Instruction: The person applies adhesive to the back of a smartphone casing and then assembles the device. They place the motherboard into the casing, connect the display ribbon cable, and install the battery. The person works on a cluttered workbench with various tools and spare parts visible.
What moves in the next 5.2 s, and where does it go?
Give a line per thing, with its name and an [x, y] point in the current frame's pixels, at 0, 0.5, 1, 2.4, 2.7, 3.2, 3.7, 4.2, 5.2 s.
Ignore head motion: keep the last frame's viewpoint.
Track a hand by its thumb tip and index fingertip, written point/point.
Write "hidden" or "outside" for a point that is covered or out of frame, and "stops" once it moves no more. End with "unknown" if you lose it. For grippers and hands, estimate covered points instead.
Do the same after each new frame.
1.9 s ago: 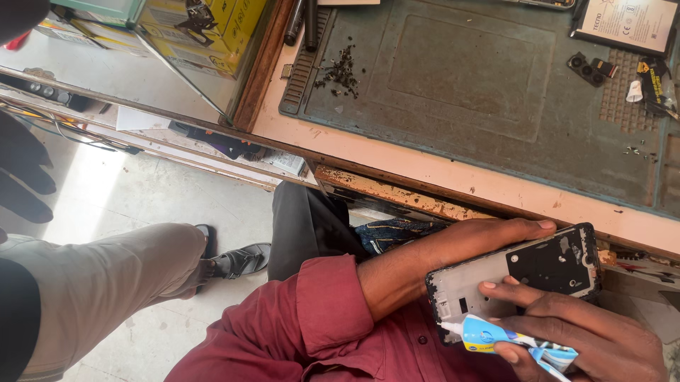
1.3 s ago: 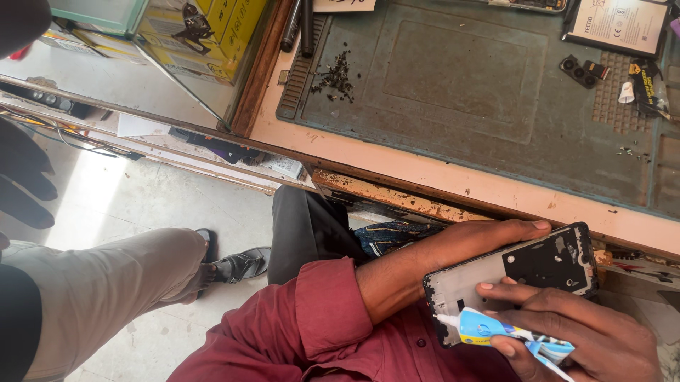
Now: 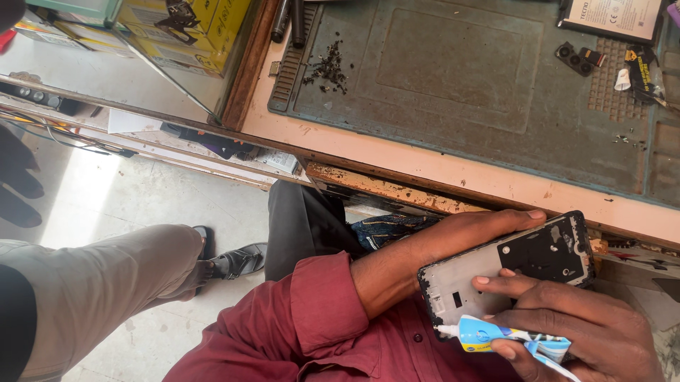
smartphone frame with motherboard: [505, 274] [504, 274] [504, 274] [447, 211] [451, 203] [459, 163] [465, 102] [453, 107] [448, 111]
blue glue tube: [496, 335] [494, 339] [495, 326] outside outside outside outside stops
left hand: [532, 216]/[545, 238] [532, 216]/[544, 240] [531, 216]/[546, 238] [438, 131]/[508, 141] [441, 126]/[514, 142] [438, 65]/[514, 76] [438, 12]/[509, 18] [428, 15]/[497, 21] [425, 18]/[494, 21]
right hand: [496, 338]/[498, 325] [496, 346]/[491, 324] [492, 333]/[490, 305] [603, 122]/[632, 117] [619, 77]/[644, 90] [566, 35]/[599, 32] outside outside outside

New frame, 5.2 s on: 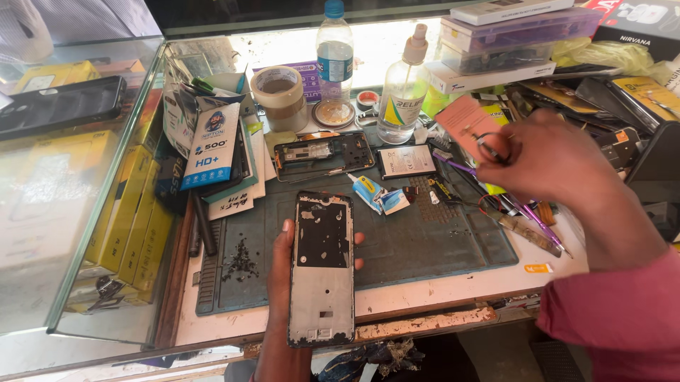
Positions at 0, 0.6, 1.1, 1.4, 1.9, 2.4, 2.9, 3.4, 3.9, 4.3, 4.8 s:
smartphone frame with motherboard: [323, 268] [315, 271] [312, 264] [315, 262] [352, 233] [365, 227] [322, 253] [325, 248] [300, 236] stops
replacement display with pink backing: [475, 133] [420, 161] [433, 170] [437, 173] [473, 173] [480, 174] [479, 173] [495, 153] [446, 214] [397, 252] [375, 270]
left hand: [284, 224]/[328, 208] [279, 225]/[325, 208] [270, 226]/[313, 205] [271, 221]/[317, 203] [371, 240]/[354, 177] [391, 254]/[369, 203] [326, 210]/[339, 198] [334, 219]/[341, 199] [271, 215]/[296, 180] [266, 225]/[287, 177] [272, 238]/[279, 194]
right hand: [480, 176]/[501, 151] [440, 161]/[421, 163] [479, 156]/[426, 145] [485, 164]/[432, 147] [522, 175]/[466, 149] [526, 176]/[471, 148] [506, 185]/[466, 151] [490, 193]/[493, 145] [450, 265]/[452, 191] [409, 304]/[410, 219] [395, 323]/[395, 232]

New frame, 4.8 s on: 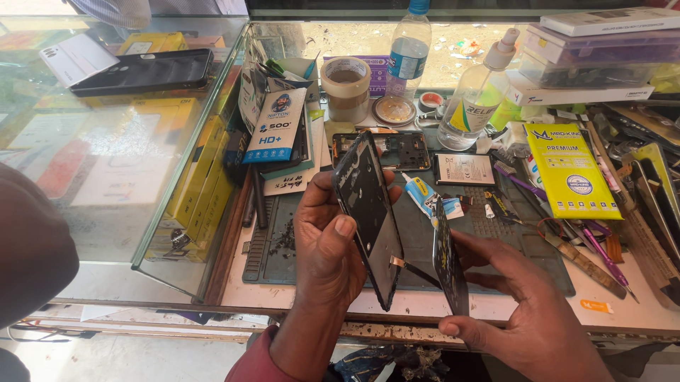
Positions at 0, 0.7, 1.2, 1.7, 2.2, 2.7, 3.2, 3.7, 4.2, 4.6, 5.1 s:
smartphone frame with motherboard: [369, 220] [399, 236] [404, 239] [401, 246] [401, 242] [411, 253] [416, 255] stops
replacement display with pink backing: [449, 265] [448, 265] [442, 274] [433, 269] [428, 266] [425, 259] [426, 257] [424, 256] stops
left hand: [347, 216]/[352, 176] [391, 232]/[381, 188] [396, 232]/[385, 186] [397, 239]/[391, 196] [391, 238]/[384, 196] [401, 241]/[393, 200] [408, 244]/[398, 204] [407, 243]/[398, 204] [407, 237]/[398, 200] [414, 239]/[405, 199] [423, 258]/[408, 207]
right hand: [445, 325]/[455, 234] [443, 318]/[447, 237] [442, 330]/[438, 249] [427, 322]/[431, 241] [422, 319]/[428, 237] [427, 299]/[427, 231] [429, 295]/[429, 232] [427, 293]/[427, 229] [422, 287]/[423, 224] [422, 284]/[423, 221] [421, 287]/[424, 219]

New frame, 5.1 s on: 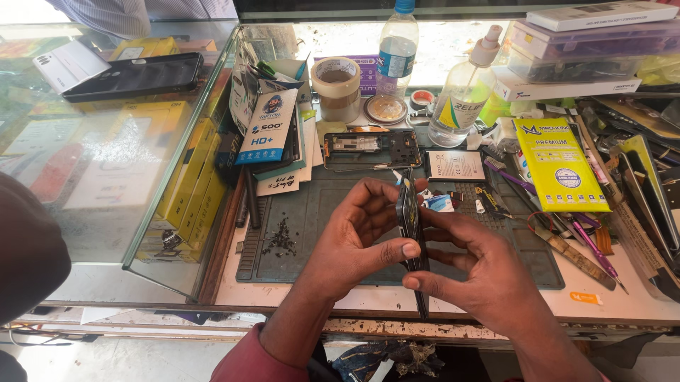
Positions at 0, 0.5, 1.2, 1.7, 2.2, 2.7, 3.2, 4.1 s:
smartphone frame with motherboard: [408, 244] [408, 243] [398, 226] [391, 226] [388, 229] [387, 233] [415, 244] [440, 234]
replacement display with pink backing: [414, 244] [413, 243] [401, 223] [393, 223] [390, 226] [389, 231] [419, 241] [440, 232]
left hand: [413, 250]/[398, 201] [412, 249]/[396, 202] [377, 190]/[368, 167] [347, 183]/[358, 177] [343, 187]/[358, 175] [337, 192]/[359, 176] [406, 240]/[385, 192] [437, 248]/[426, 209]
right hand: [414, 280]/[416, 213] [413, 288]/[415, 222] [476, 292]/[442, 209] [456, 273]/[436, 237] [445, 278]/[432, 243] [445, 281]/[477, 218] [458, 341]/[453, 225] [435, 264]/[464, 234]

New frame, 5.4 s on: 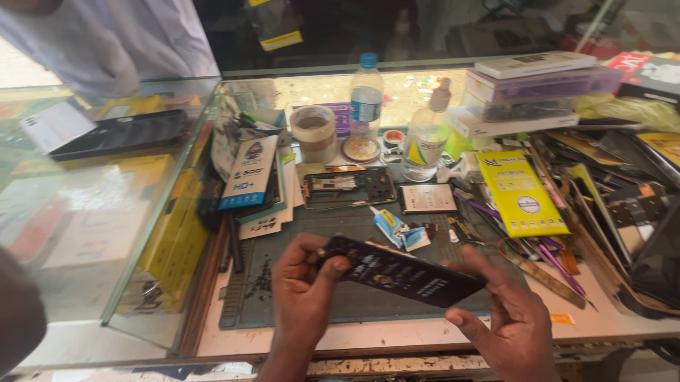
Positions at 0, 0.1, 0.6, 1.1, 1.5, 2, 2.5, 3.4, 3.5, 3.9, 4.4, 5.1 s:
smartphone frame with motherboard: [398, 271] [394, 274] [389, 274] [399, 290] [408, 294] [404, 300] [415, 314] [420, 320] [419, 320] [416, 317] stops
replacement display with pink backing: [401, 275] [395, 278] [389, 282] [399, 296] hidden hidden hidden hidden hidden hidden hidden hidden
left hand: [345, 259]/[336, 250] [337, 260]/[331, 252] [329, 264]/[329, 254] [337, 275]/[336, 258] [342, 280]/[341, 236] [346, 274]/[350, 270] [371, 295]/[373, 284] [387, 300]/[388, 289] [389, 300]/[389, 289] [395, 314]/[390, 291] [393, 309]/[388, 289] [394, 308]/[389, 283]
right hand: [446, 317]/[470, 252] [451, 313]/[460, 267] [447, 310]/[454, 283] [463, 312]/[465, 289] [479, 346]/[479, 336] [461, 355]/[449, 343] [426, 324]/[424, 262] [408, 322]/[415, 297] [408, 321]/[413, 295] [408, 319]/[414, 290] [407, 316]/[417, 286] [411, 314]/[418, 284]

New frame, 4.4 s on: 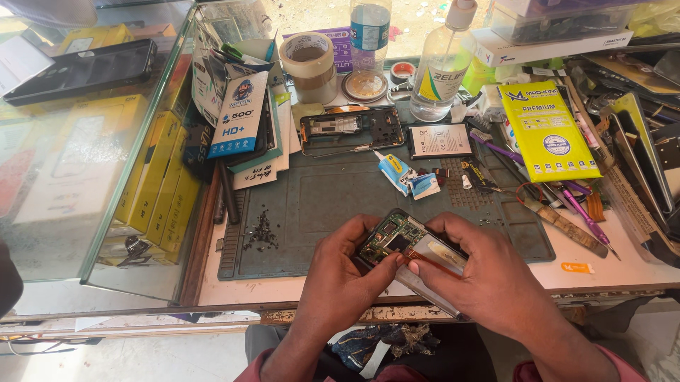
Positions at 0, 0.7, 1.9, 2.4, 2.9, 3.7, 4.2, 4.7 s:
smartphone frame with motherboard: [419, 262] [422, 260] [316, 185] [396, 225] [394, 230] [396, 231] [395, 230] [400, 228]
blue glue tube: [406, 177] [406, 177] [406, 177] [406, 177] [406, 177] [443, 148] [447, 154] [423, 151]
yellow screen protector package: [549, 131] [549, 131] [427, 230] [414, 203] stops
left hand: [398, 257]/[393, 236] [399, 257]/[395, 230] [254, 193]/[260, 179] [352, 217]/[354, 210] [356, 229]/[349, 219] [356, 228]/[331, 214] [357, 226]/[329, 203] [415, 143]/[419, 147]
right hand: [413, 265]/[425, 234] [417, 262]/[427, 231] [488, 246]/[467, 223] [482, 225]/[476, 197] [440, 209]/[436, 175] [479, 164]/[471, 151] [481, 170]/[477, 157] [450, 191]/[441, 169]

